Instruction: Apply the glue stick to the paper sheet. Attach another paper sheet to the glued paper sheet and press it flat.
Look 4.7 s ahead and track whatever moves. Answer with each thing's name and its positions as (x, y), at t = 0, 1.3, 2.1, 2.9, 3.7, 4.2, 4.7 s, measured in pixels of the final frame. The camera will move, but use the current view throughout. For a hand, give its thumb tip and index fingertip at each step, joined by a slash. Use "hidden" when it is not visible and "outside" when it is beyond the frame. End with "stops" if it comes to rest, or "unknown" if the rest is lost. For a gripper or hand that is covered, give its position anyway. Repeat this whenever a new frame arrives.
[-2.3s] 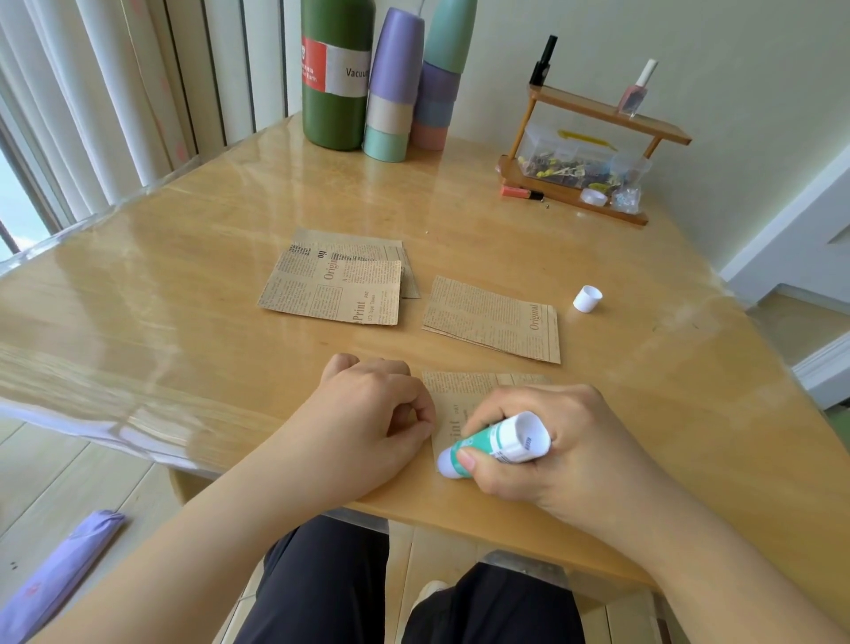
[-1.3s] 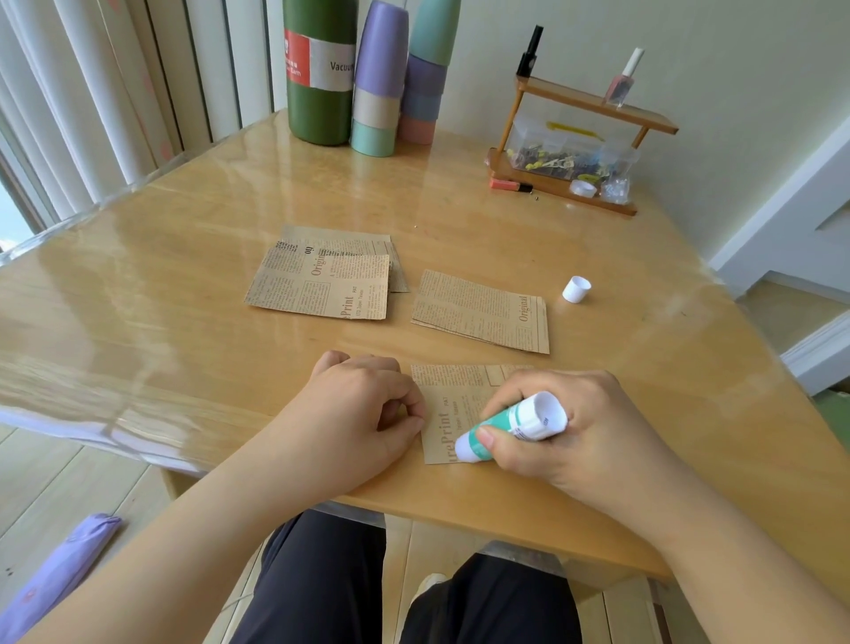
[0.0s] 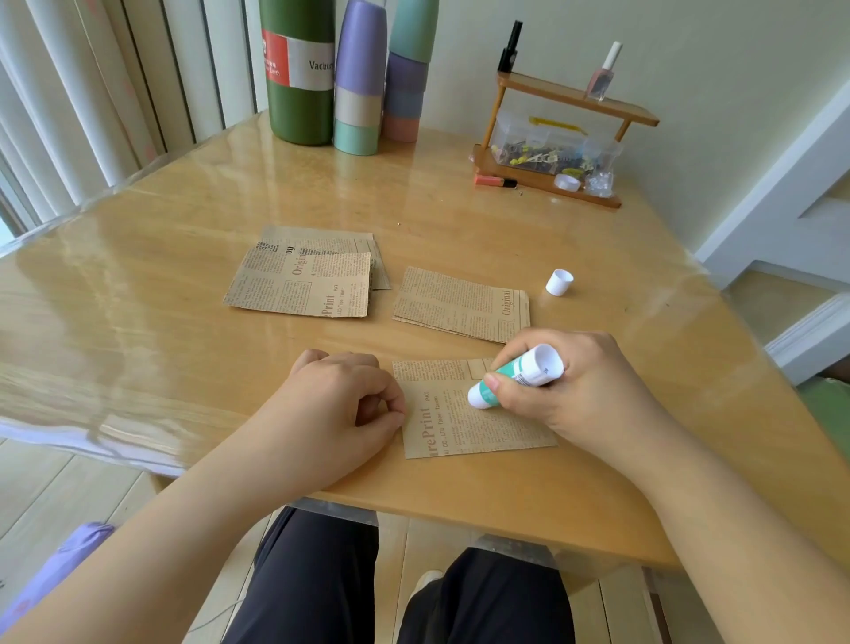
green and white glue stick: (515, 377) (578, 421) (594, 413) (645, 347) (603, 318) stops
brown newsprint sheet with ruled band: (462, 305) (462, 305) (462, 305) (462, 305) (471, 303) (464, 273) (487, 352)
left hand: (396, 415)/(398, 424) (396, 419)/(399, 425) (398, 421)/(400, 428) (401, 390)/(404, 388) (441, 316)/(440, 306) (417, 249)/(426, 245) (451, 310)/(472, 282)
right hand: (485, 381)/(500, 389) (545, 428)/(556, 437) (559, 417)/(573, 425) (659, 349)/(627, 330) (580, 333)/(601, 304) (611, 339)/(656, 309) (546, 346)/(535, 349)

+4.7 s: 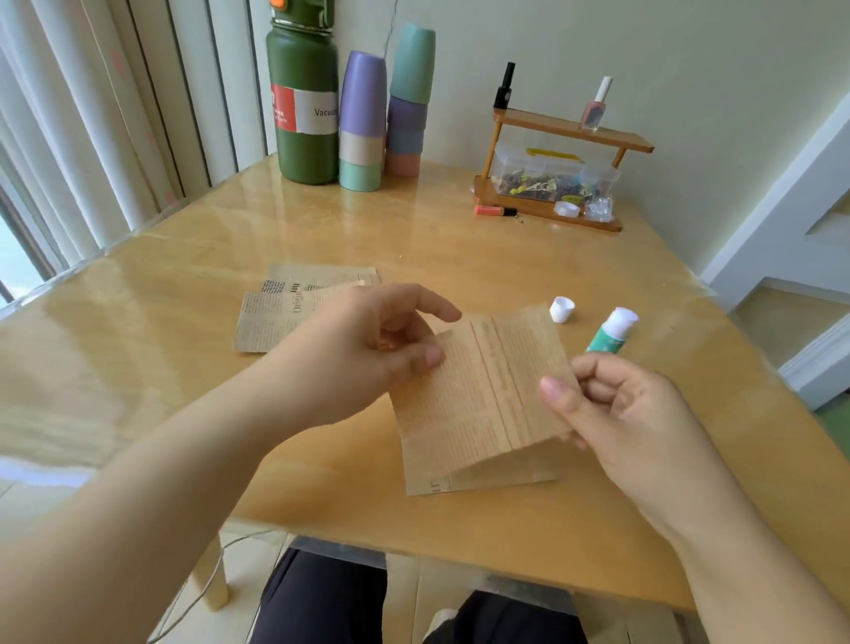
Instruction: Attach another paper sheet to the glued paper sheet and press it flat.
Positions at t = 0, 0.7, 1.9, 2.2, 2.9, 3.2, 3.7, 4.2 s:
brown newsprint sheet with ruled band: (482, 389) (475, 416) (471, 424) (471, 427) (468, 441) stops
left hand: (446, 347)/(466, 320) (377, 478)/(377, 486) (373, 481)/(407, 478) (373, 482)/(406, 476) (376, 478)/(406, 475) (376, 477)/(407, 475) (378, 477)/(405, 474) (427, 462)/(407, 480)
right hand: (541, 383)/(532, 383) (531, 412)/(527, 423) (529, 421)/(525, 429) (524, 420)/(528, 432) (530, 438)/(550, 453) (529, 436)/(549, 452) (529, 440)/(553, 442) (466, 465)/(467, 478)

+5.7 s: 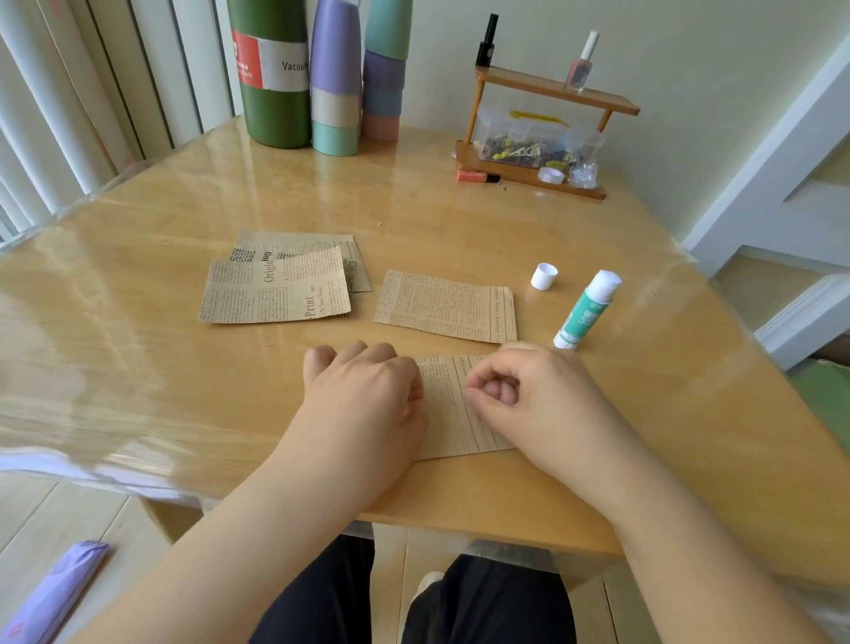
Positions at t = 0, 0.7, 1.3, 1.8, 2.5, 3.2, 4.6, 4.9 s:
left hand: (409, 399)/(411, 404) (386, 373)/(391, 386) (376, 366)/(375, 379) (417, 343)/(420, 349) (405, 336)/(410, 344) (375, 377)/(379, 368) (445, 423)/(444, 333) (448, 420)/(441, 329)
right hand: (469, 391)/(465, 399) (509, 386)/(509, 395) (505, 382)/(504, 389) (440, 366)/(429, 373) (459, 358)/(454, 365) (502, 360)/(503, 363) (466, 414)/(446, 337) (453, 407)/(445, 336)

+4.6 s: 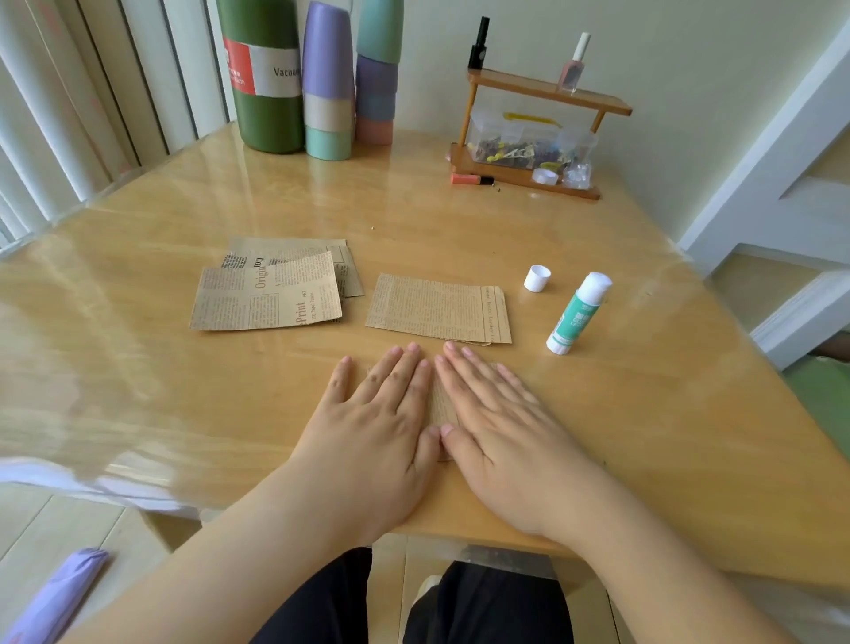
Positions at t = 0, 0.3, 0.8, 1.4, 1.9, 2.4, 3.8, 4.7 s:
left hand: (434, 428)/(435, 337) (437, 425)/(431, 334) (449, 425)/(435, 335) (451, 410)/(453, 324) (449, 413)/(452, 327) (453, 415)/(449, 333) (456, 412)/(454, 327) (457, 401)/(458, 315)
right hand: (456, 419)/(438, 342) (444, 412)/(436, 340) (465, 410)/(460, 332) (455, 400)/(445, 329) (457, 403)/(444, 333) (477, 407)/(471, 332) (470, 401)/(460, 328) (470, 385)/(461, 318)

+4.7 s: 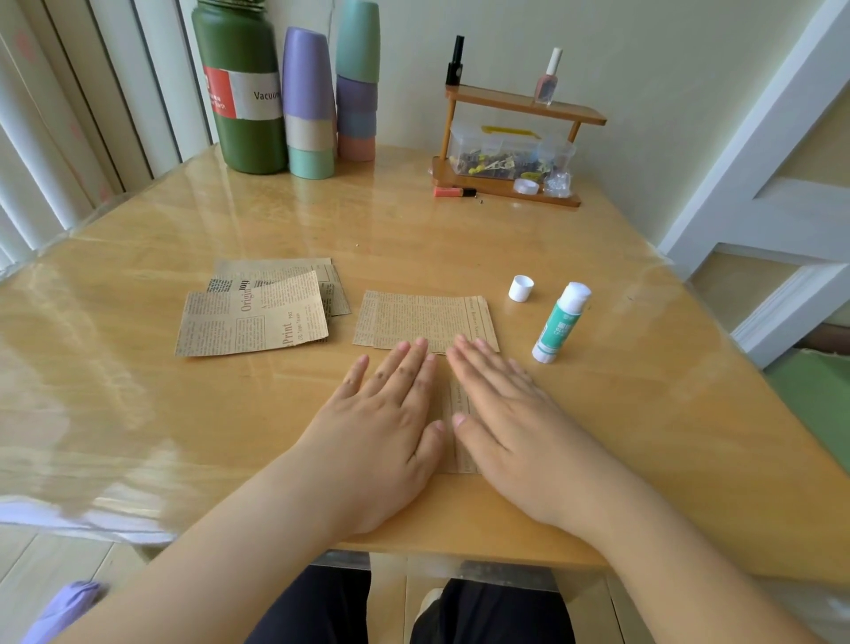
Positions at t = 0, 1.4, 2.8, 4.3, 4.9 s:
brown newsprint sheet with ruled band: (449, 416) (438, 400) (397, 401) (408, 448) (367, 400)
left hand: (441, 419)/(441, 331) (416, 386)/(408, 288) (356, 405)/(359, 319) (389, 490)/(401, 400) (303, 403)/(303, 406)
right hand: (455, 400)/(445, 334) (489, 367)/(490, 298) (420, 394)/(414, 329) (436, 400)/(418, 349) (448, 363)/(410, 339)

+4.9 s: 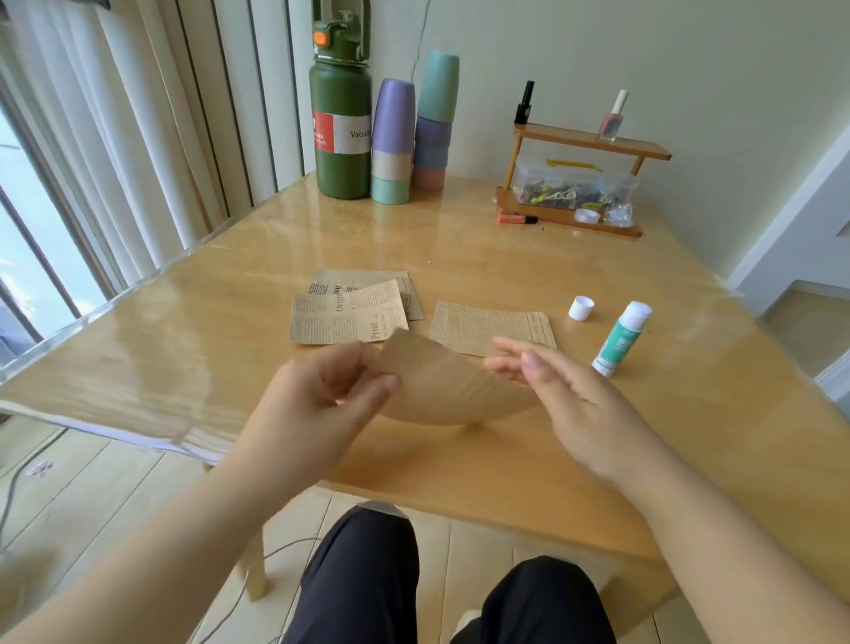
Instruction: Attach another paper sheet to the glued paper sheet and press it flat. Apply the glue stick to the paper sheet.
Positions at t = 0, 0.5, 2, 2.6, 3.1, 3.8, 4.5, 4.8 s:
green and white glue stick: (620, 339) (620, 339) (620, 330) (616, 351) (580, 368) (559, 340) (563, 360) (547, 343)
brown newsprint sheet with ruled band: (452, 382) (338, 313) stops
brown newsprint sheet with ruled edge: (494, 328) (495, 330) (506, 401) (507, 414) stops
left hand: (401, 379)/(401, 381) (303, 302)/(275, 260) (462, 426)/(461, 432) (476, 426)/(477, 411) (488, 447)/(506, 420) (483, 443)/(506, 417) (471, 427)/(477, 417) (462, 423)/(473, 417)
right hand: (523, 356)/(487, 337) (462, 347)/(471, 308) (596, 335)/(596, 335) (590, 355)/(596, 357) (556, 363)/(578, 381) (535, 336)/(551, 355) (536, 359)/(558, 372) (521, 342)/(541, 359)

